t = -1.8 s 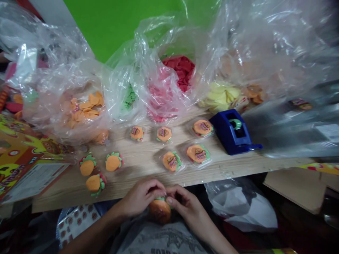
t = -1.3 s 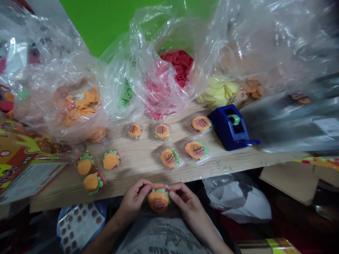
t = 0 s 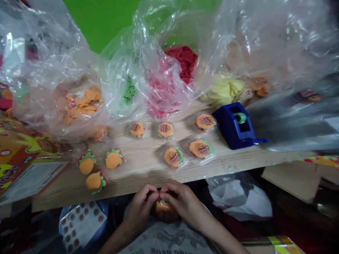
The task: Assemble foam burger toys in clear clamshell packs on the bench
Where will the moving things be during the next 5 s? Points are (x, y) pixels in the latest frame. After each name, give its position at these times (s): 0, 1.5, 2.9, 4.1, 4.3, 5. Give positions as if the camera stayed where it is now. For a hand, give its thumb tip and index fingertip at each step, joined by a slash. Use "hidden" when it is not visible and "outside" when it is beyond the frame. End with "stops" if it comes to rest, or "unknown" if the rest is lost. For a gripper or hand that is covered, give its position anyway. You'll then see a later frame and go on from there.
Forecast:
foam burger in clear clamshell: (165, 208) (146, 150) stops
foam burger in clear clamshell: (114, 159) (113, 157) (139, 184) (147, 195) (146, 200) (156, 202)
left hand: (156, 191)/(158, 197) (107, 159)/(109, 143) (123, 178)/(130, 171) (144, 180)/(146, 185) (146, 183)/(149, 189) (150, 190)/(149, 189)
right hand: (160, 193)/(161, 199) (122, 168)/(130, 144) (154, 174)/(149, 168) (160, 191)/(160, 194) (158, 200)/(161, 201) (167, 197)/(172, 201)

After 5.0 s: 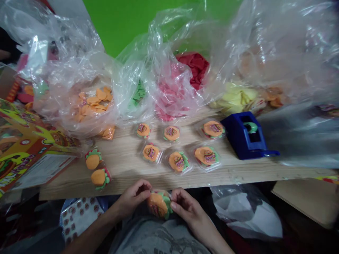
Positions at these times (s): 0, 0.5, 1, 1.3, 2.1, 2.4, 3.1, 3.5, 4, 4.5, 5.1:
foam burger in clear clamshell: (159, 204) (158, 202) (159, 198) (156, 207) (159, 180) (127, 173) (122, 143) stops
foam burger in clear clamshell: (100, 177) (100, 177) (100, 177) (100, 177) (100, 177) (100, 177) (106, 182) (128, 192) (133, 187) (146, 175) (142, 171)
foam burger in clear clamshell: (93, 159) (93, 159) (93, 159) (93, 159) (93, 159) (93, 159) (93, 159) (102, 169) stops
left hand: (153, 191)/(153, 190) (158, 182)/(160, 184) (149, 188)/(152, 184) (158, 196)/(159, 197) (143, 174)/(145, 171) (101, 157)/(103, 151) unknown
right hand: (170, 200)/(175, 204) (168, 198)/(166, 201) (169, 191)/(164, 191) (161, 203)/(162, 197) (177, 184)/(177, 188) (137, 179)/(142, 182) (111, 170)/(111, 173) (133, 179)/(136, 181) (147, 170)/(146, 169) (157, 168)/(152, 160) (154, 165)/(147, 154)

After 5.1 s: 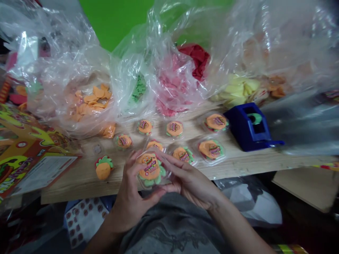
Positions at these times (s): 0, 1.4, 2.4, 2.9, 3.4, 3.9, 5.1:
foam burger in clear clamshell: (150, 169) (154, 170) (162, 193) (166, 205) (166, 206) (167, 199) (170, 187)
left hand: (160, 186)/(148, 167) (131, 171)/(133, 157) (145, 173)/(153, 177) (169, 189)/(171, 197) (162, 188)/(165, 193) (165, 182)/(168, 186) (155, 172)/(158, 166)
right hand: (161, 162)/(152, 151) (174, 165)/(165, 152) (174, 179)/(169, 182) (172, 207)/(176, 207) (175, 195)/(172, 195) (173, 189)/(172, 190) (184, 181)/(181, 182)

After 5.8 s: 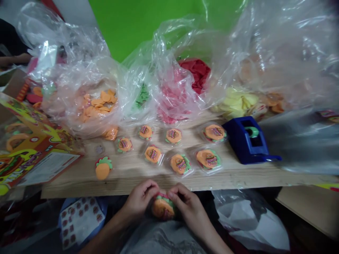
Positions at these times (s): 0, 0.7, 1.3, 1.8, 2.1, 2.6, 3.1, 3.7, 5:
foam burger in clear clamshell: (163, 207) (129, 165) stops
foam burger in clear clamshell: (103, 169) (100, 186) (138, 182) (138, 179) (138, 181) (146, 172) (137, 167) (140, 169) (152, 185)
left hand: (158, 189)/(159, 194) (92, 163)/(92, 167) (135, 206)/(133, 178) (133, 187)/(134, 184) (114, 173)/(113, 154) (155, 204)/(147, 165) (146, 184)/(135, 172) (151, 187)/(135, 172) (137, 172)/(145, 172)
right hand: (166, 192)/(169, 200) (129, 184)/(127, 190) (153, 154)/(136, 160) (152, 157)/(135, 162) (153, 159)/(135, 164) (158, 150)/(140, 150) (159, 151)/(142, 142) (153, 162)/(144, 149) (162, 181)/(155, 174)

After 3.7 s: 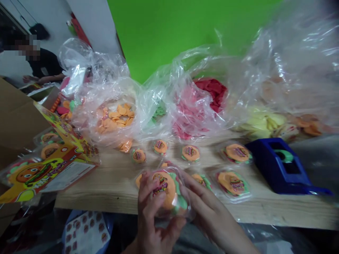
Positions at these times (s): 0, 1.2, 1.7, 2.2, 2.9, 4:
foam burger in clear clamshell: (166, 191) (175, 210) (181, 224) (183, 233) (186, 240) outside
left hand: (177, 213)/(163, 195) (157, 193)/(164, 192) (179, 219)/(181, 227) (172, 216)/(172, 222) (178, 222)/(182, 224) (193, 234)/(193, 240)
right hand: (181, 185)/(168, 169) (188, 207)/(178, 198) unknown

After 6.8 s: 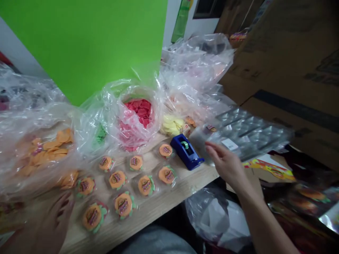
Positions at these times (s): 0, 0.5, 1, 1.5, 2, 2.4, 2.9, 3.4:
foam burger in clear clamshell: (94, 217) (103, 203) (114, 185) (125, 186) (119, 194) (75, 236) (69, 234) (69, 234)
right hand: (205, 147)/(201, 144) (197, 157)/(201, 161) (198, 168)/(203, 172) (152, 215)/(160, 225) (135, 203)/(138, 212) (187, 160)/(187, 164) (201, 160)/(202, 164) (196, 174)/(198, 179)

